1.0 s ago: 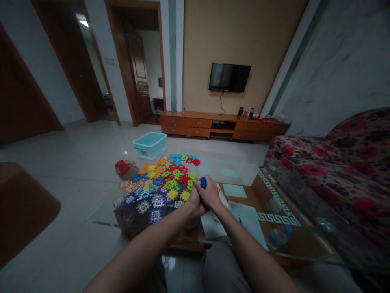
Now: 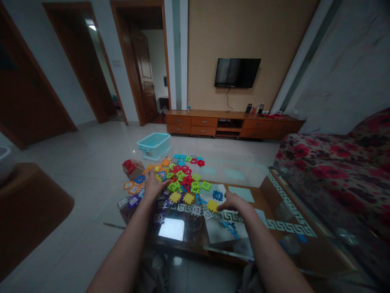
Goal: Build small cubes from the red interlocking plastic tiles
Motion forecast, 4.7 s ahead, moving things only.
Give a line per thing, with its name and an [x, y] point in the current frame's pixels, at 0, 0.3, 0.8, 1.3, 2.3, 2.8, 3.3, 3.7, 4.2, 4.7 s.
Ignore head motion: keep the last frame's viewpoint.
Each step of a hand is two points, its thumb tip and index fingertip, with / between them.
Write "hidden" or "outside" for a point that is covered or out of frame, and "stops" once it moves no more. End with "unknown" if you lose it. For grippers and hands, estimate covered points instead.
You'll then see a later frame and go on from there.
left hand: [168, 180]/[155, 169] [166, 180]/[155, 172] [169, 190]/[163, 183] [171, 188]/[165, 178] [184, 189]/[185, 183] [183, 192]/[183, 186] [183, 193]/[182, 186] [180, 192]/[179, 186] [183, 192]/[181, 186] [179, 192]/[178, 186]
right hand: [218, 207]/[223, 192] [226, 230]/[226, 214] [204, 198]/[207, 203] [196, 165]/[200, 161] [189, 161]/[194, 158] [189, 159]/[194, 157] [157, 163]/[159, 166] [191, 160]/[193, 158] [192, 165]/[191, 163] [185, 168]/[186, 166]

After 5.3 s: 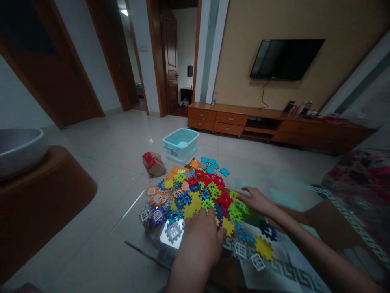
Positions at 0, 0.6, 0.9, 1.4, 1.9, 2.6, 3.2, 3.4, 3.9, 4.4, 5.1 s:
yellow plastic tile: [264, 248] [266, 248] [270, 242] hidden hidden hidden hidden hidden hidden hidden hidden
lime green plastic tile: [241, 207] [241, 207] [241, 207] [241, 207] [241, 207] [237, 207] [237, 211] [237, 211] [240, 212] [243, 213] [244, 219]
left hand: [223, 228]/[215, 211] [226, 230]/[215, 212] [226, 231]/[216, 213] [226, 231]/[217, 214] [223, 232]/[215, 215] [222, 232]/[214, 214] [222, 234]/[214, 217] [219, 232]/[211, 217] stops
right hand: [238, 196]/[239, 189] [257, 242]/[260, 239] [260, 236]/[263, 236] [230, 243]/[237, 223] [236, 237]/[239, 237] [232, 207]/[236, 208] [230, 210]/[232, 202] [232, 210]/[235, 202] [241, 206]/[239, 201] [236, 211]/[238, 206] [239, 213]/[239, 209]

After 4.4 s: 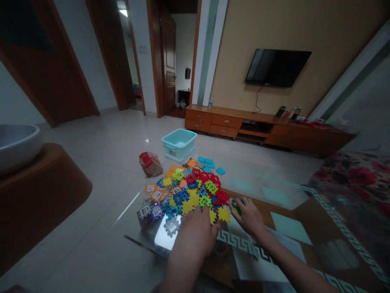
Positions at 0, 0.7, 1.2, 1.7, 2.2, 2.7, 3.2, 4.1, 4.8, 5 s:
lime green plastic tile: [238, 208] [239, 214] [241, 215] [241, 215] [246, 220] [242, 214] [254, 225] [255, 232] hidden hidden
left hand: [216, 223]/[209, 211] [216, 225]/[208, 211] [215, 225]/[208, 212] [215, 225]/[207, 212] [214, 226]/[206, 213] [215, 225]/[207, 212] [211, 225]/[202, 209] [215, 225]/[206, 211] [216, 227]/[207, 214] [218, 219]/[214, 212]
right hand: [232, 207]/[233, 203] [235, 209]/[234, 205] [243, 203]/[243, 203] [236, 216]/[241, 208] [237, 218]/[243, 215] [236, 213]/[241, 211] [172, 185]/[175, 180] [247, 229]/[244, 216] [247, 233]/[251, 238] [218, 208]/[219, 212]

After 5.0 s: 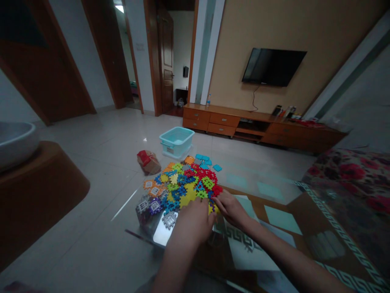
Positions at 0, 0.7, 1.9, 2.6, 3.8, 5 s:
red window tile: hidden hidden hidden [266, 213] [282, 218] [283, 223]
left hand: [213, 210]/[209, 204] [212, 201]/[213, 199] [214, 216]/[208, 208] [233, 214]/[230, 211] [286, 223]/[277, 224] [230, 195]/[227, 193]
right hand: [214, 201]/[215, 206] [200, 180]/[201, 174] unknown

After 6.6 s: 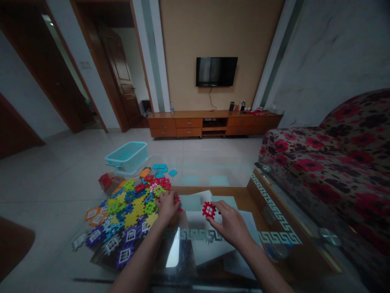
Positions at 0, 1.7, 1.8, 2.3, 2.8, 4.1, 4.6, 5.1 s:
red interlocking tile: [177, 199] [159, 196] [160, 197] [166, 203] [167, 206] [189, 208] [192, 209] [197, 213]
left hand: [178, 202]/[177, 195] [162, 193]/[161, 195] [163, 193]/[162, 196] [166, 197]/[165, 201] [169, 201]/[168, 205] [195, 208]/[192, 196] [195, 210]/[193, 197] [200, 217]/[201, 202]
right hand: [211, 217]/[209, 205] [212, 219]/[211, 209] [212, 220]/[211, 209] [212, 220]/[211, 209] [212, 220]/[211, 210] [211, 210]/[214, 200] [211, 208]/[211, 206] [208, 210]/[208, 208]

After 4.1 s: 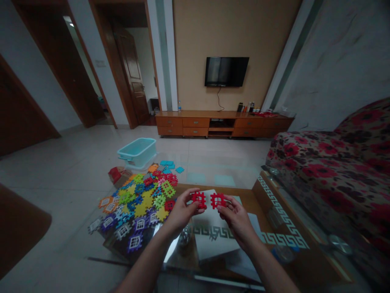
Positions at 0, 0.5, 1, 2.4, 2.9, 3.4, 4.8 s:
red window tile: [218, 201] [215, 203] [213, 204] [209, 211] [209, 214] stops
red interlocking tile: [199, 200] [201, 202] [207, 205] [206, 211] [208, 214] stops
left hand: [203, 202]/[200, 191] [203, 204]/[201, 192] [208, 210]/[209, 197] [210, 213]/[206, 206] [211, 216]/[209, 212] [211, 218]/[208, 211] [214, 219]/[210, 212]
right hand: [218, 206]/[221, 197] [219, 203]/[218, 202] [215, 205]/[215, 204] [212, 215]/[212, 200] [212, 223]/[208, 204] [212, 222]/[208, 205] [215, 224]/[210, 206]

